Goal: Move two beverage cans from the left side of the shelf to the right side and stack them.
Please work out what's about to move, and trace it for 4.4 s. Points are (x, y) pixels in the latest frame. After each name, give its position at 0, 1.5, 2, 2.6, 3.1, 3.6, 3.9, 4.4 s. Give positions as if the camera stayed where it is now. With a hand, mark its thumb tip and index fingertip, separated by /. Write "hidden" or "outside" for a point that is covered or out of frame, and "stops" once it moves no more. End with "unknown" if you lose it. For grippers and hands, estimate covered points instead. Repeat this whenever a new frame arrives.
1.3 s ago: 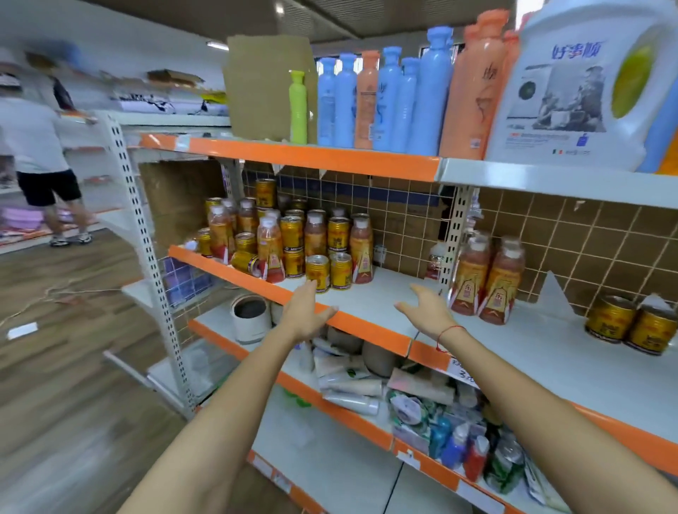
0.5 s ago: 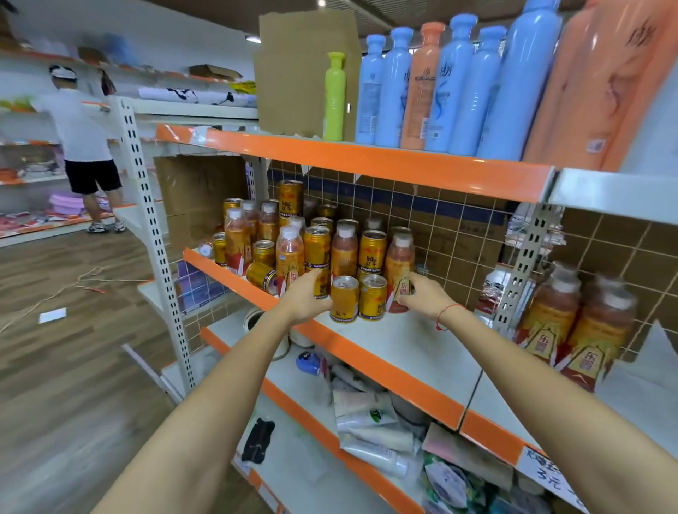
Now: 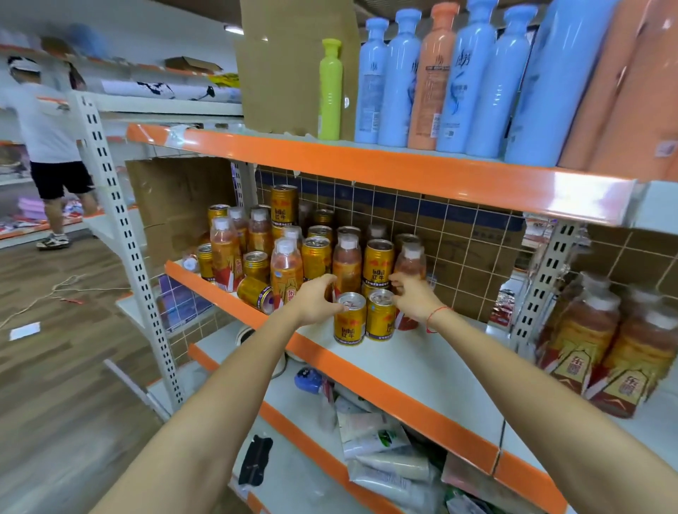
gold Red Bull can: (350, 319) (349, 321) (345, 322) (344, 321) (378, 321) (485, 359) (640, 432) outside
gold Red Bull can: (381, 315) (389, 323) (395, 336) (396, 335) (453, 333) (602, 394) outside outside
left hand: (346, 305)/(334, 274) (350, 322)/(356, 296) (353, 329)/(350, 292) (358, 338)/(341, 307) (392, 334)/(372, 301) (502, 381)/(475, 334) outside/(620, 394) outside
right hand: (388, 297)/(385, 279) (386, 321)/(386, 308) (395, 340)/(389, 314) (377, 348)/(406, 315) (431, 344)/(468, 315) (566, 396)/(631, 374) outside outside

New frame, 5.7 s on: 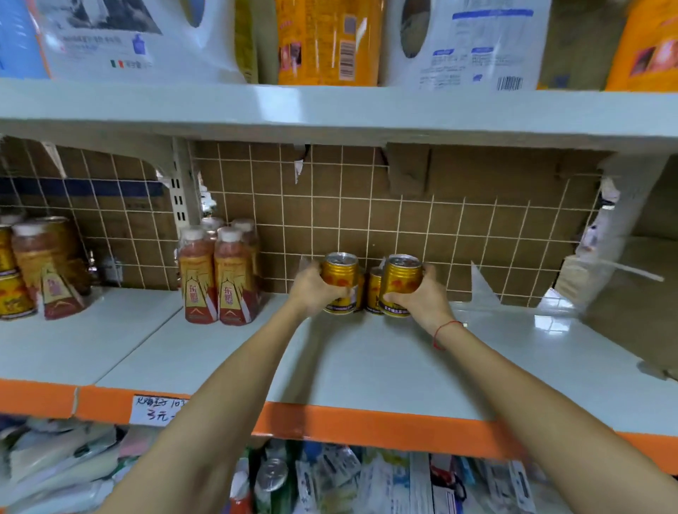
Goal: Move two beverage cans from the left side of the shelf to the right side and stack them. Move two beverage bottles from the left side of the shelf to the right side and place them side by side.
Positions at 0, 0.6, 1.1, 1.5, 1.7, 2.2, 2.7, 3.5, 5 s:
gold Red Bull can: (340, 283) (352, 259) (351, 255) (353, 253) (352, 255) (352, 254) (352, 253) (352, 253) (344, 242)
gold Red Bull can: (400, 285) (394, 259) (388, 256) (386, 254) (388, 254) (384, 254) (385, 254) (384, 254) (380, 244)
left hand: (353, 291)/(333, 270) (367, 263)/(349, 242) (366, 259)/(351, 239) (369, 257)/(355, 243) (368, 256)/(354, 242) (361, 277)/(351, 253) (361, 277)/(347, 251) (362, 279)/(347, 254) (194, 323)/(153, 297)
right hand: (382, 297)/(411, 268) (378, 267)/(394, 249) (371, 263)/(387, 248) (371, 261)/(386, 248) (370, 261)/(387, 246) (376, 275)/(387, 250) (375, 277)/(391, 258) (375, 277)/(387, 263) (267, 325)/(287, 281)

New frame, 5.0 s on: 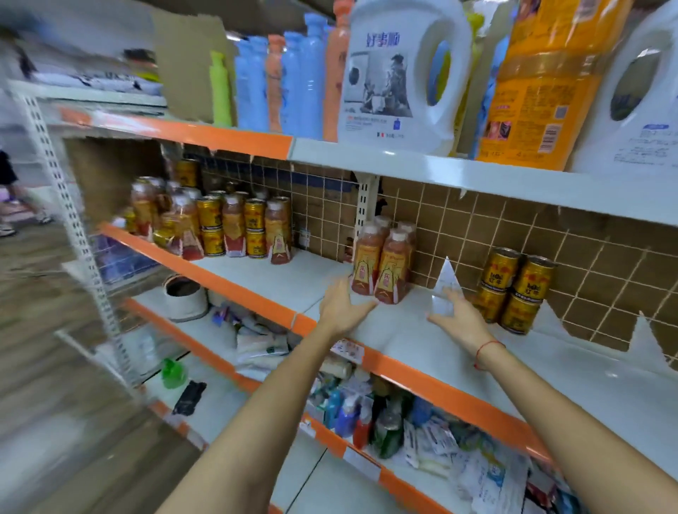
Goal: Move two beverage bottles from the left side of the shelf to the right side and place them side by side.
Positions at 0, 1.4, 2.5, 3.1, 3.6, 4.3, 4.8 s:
orange energy drink bottle: (186, 228) (186, 228) (187, 230) (186, 228) (228, 238) (247, 240) (251, 241)
orange energy drink bottle: (278, 232) (278, 232) (278, 236) (281, 238) (290, 248) (297, 252) (300, 253)
left hand: (378, 299)/(352, 273) (171, 238)/(140, 204) (195, 217)/(183, 194) (187, 224)/(188, 194) (225, 232)/(235, 204) (243, 243)/(245, 213) (253, 258)/(242, 235)
right hand: (423, 314)/(442, 285) (242, 236)/(253, 222) (264, 210)/(267, 200) (268, 217)/(277, 208) (275, 219)/(284, 211) (270, 259)/(296, 241) (270, 263)/(298, 244)

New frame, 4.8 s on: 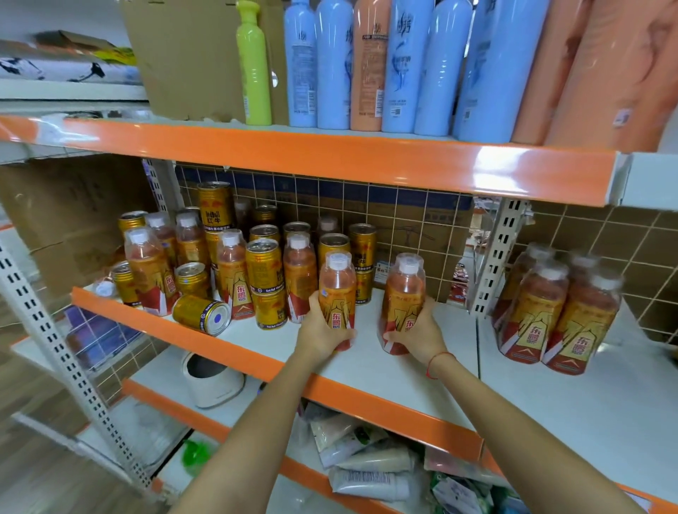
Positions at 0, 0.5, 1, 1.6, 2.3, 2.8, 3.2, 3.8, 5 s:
orange energy drink bottle: (337, 300) (353, 303) (472, 321) (543, 342) (538, 339) (536, 337) (536, 336) (536, 337) (544, 333)
orange energy drink bottle: (403, 304) (427, 313) (569, 342) (614, 360) (598, 355) (590, 349) (589, 349) (590, 349) (600, 348)
left hand: (357, 332)/(323, 293) (370, 330)/(340, 296) (497, 356)/(462, 313) (570, 380)/(526, 330) (546, 391)/(516, 338) (544, 384)/(519, 337) (546, 383)/(518, 335) (546, 385)/(516, 334) (498, 362)/(458, 298)
right hand: (383, 335)/(413, 297) (402, 338)/(437, 310) (535, 365)/(587, 333) (582, 384)/(631, 356) (580, 401)/(608, 364) (576, 394)/(603, 360) (576, 392)/(602, 357) (575, 391)/(601, 357) (571, 349)/(637, 302)

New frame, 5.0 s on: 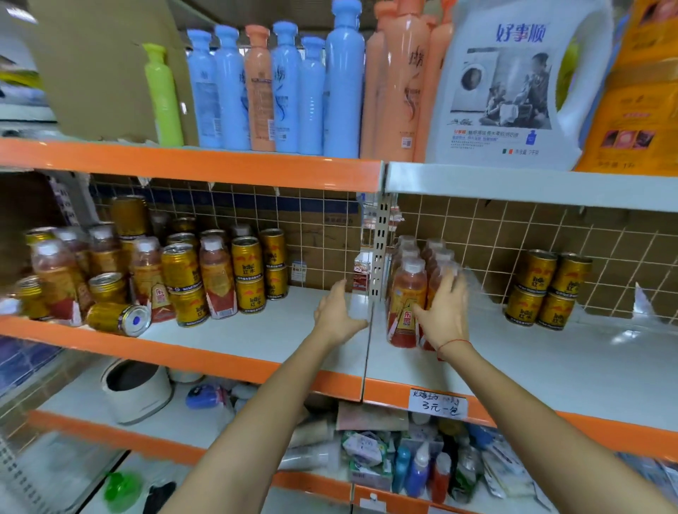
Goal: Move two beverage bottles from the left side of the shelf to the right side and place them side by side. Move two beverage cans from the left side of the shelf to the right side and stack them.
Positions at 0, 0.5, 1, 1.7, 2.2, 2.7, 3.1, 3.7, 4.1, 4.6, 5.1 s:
gold Red Bull can: (181, 267) (181, 267) (181, 267) (182, 265) (184, 268) (185, 271) (207, 283) (253, 313) (317, 323) (459, 354) (513, 345)
gold Red Bull can: (247, 259) (247, 259) (247, 259) (246, 257) (250, 261) (254, 263) (274, 275) (318, 315) (380, 331) (536, 363) (595, 361)
left hand: (369, 320)/(341, 277) (240, 338)/(215, 292) (195, 299)/(165, 261) (188, 270)/(174, 244) (195, 269)/(175, 240) (195, 277)/(176, 247) (211, 286)/(204, 256) (256, 318)/(258, 285) (323, 329)/(322, 291) (472, 364)/(460, 323) (531, 355)/(514, 308)
right hand: (412, 302)/(446, 264) (284, 325)/(314, 281) (249, 297)/(268, 262) (234, 265)/(239, 245) (235, 262)/(240, 235) (239, 266)/(248, 231) (258, 278)/(263, 245) (305, 319)/(315, 287) (370, 331)/(379, 299) (531, 367)/(537, 327) (593, 362)/(600, 333)

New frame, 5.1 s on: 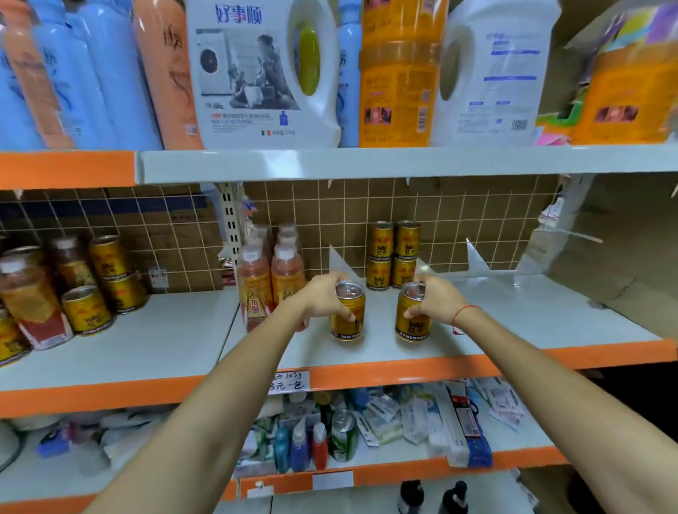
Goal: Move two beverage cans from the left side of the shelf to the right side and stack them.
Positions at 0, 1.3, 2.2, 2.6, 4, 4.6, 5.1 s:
gold Red Bull can: (347, 312) (389, 297) (383, 289) (383, 286) stops
gold Red Bull can: (413, 312) (426, 295) (417, 287) (413, 285) stops
left hand: (354, 318)/(346, 278) (397, 303)/(383, 270) (389, 305)/(371, 282) (392, 300)/(374, 282) stops
right hand: (402, 314)/(411, 287) (420, 298)/(428, 264) (410, 302)/(422, 280) (407, 300)/(419, 279) stops

